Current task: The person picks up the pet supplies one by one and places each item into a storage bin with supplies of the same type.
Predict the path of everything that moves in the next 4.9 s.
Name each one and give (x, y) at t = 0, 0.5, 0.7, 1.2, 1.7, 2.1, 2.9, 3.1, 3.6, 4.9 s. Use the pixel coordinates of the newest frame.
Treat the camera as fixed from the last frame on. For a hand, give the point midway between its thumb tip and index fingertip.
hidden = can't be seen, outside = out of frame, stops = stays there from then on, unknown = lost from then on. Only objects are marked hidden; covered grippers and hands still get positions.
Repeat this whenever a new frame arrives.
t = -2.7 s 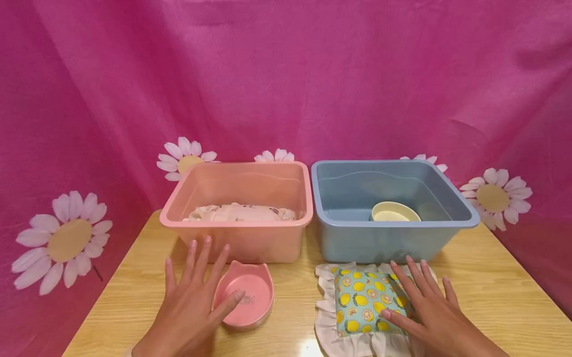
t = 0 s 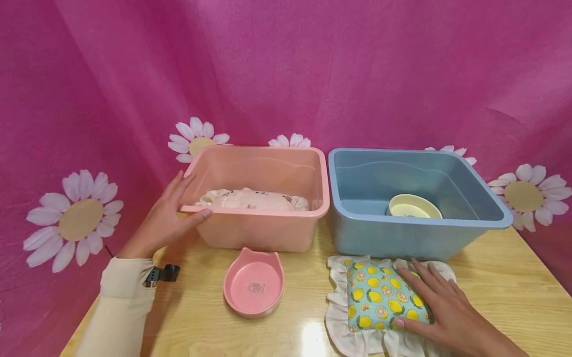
lemon-print pillow with white ruffle: (384, 295) (384, 295) (384, 295) (384, 295) (384, 295) (384, 295) (384, 295) (384, 294) (381, 293) (371, 279)
left hand: (210, 192) (211, 189) (212, 191) (211, 198) (202, 203) (201, 204) stops
right hand: (396, 286) (390, 286) (389, 287) (389, 289) (388, 287) (388, 287) (389, 289) (392, 291) (388, 291) (384, 280)

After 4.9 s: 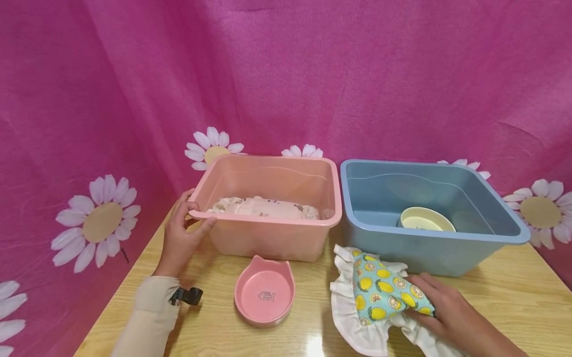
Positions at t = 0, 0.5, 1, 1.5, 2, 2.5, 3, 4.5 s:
lemon-print pillow with white ruffle: (384, 290) (382, 285) (374, 278) (367, 265) (364, 257) (358, 246) (353, 233) (318, 198)
right hand: (397, 292) (397, 289) (387, 281) (386, 265) (384, 258) (380, 246) (376, 232) (340, 204)

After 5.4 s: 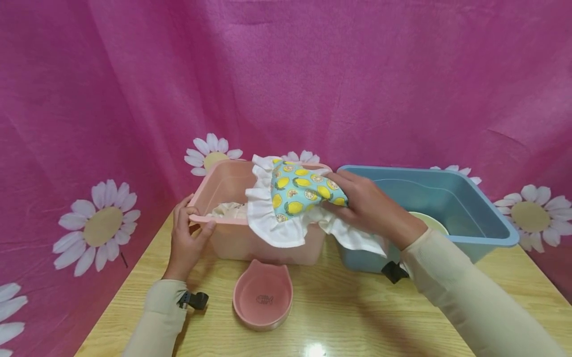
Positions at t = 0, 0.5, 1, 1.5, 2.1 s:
lemon-print pillow with white ruffle: (300, 189) (289, 182) (275, 174) (269, 169) (262, 155)
right hand: (323, 195) (312, 187) (299, 182) (290, 174) (285, 162)

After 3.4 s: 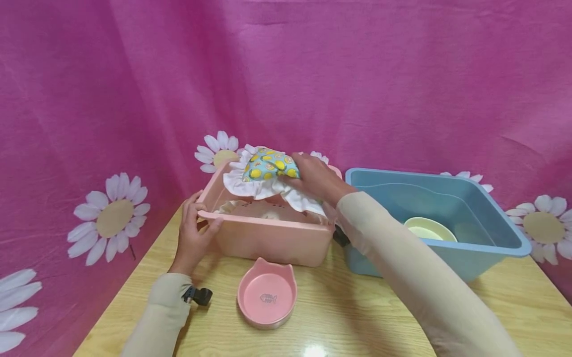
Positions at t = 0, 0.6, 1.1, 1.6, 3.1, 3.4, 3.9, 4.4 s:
lemon-print pillow with white ruffle: (269, 168) (268, 176) (267, 178) (266, 182) (267, 185) stops
right hand: (288, 175) (285, 180) (279, 181) (283, 184) (282, 187) (282, 187) (283, 184) (283, 178)

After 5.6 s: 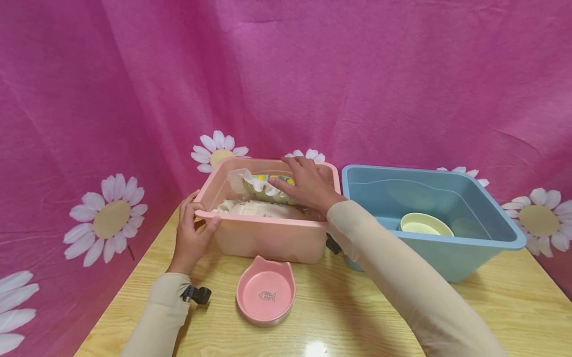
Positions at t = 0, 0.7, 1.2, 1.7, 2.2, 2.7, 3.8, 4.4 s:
right hand: (281, 169) (280, 173) (281, 178) (280, 185) (279, 202) (285, 211) (283, 245) (286, 267)

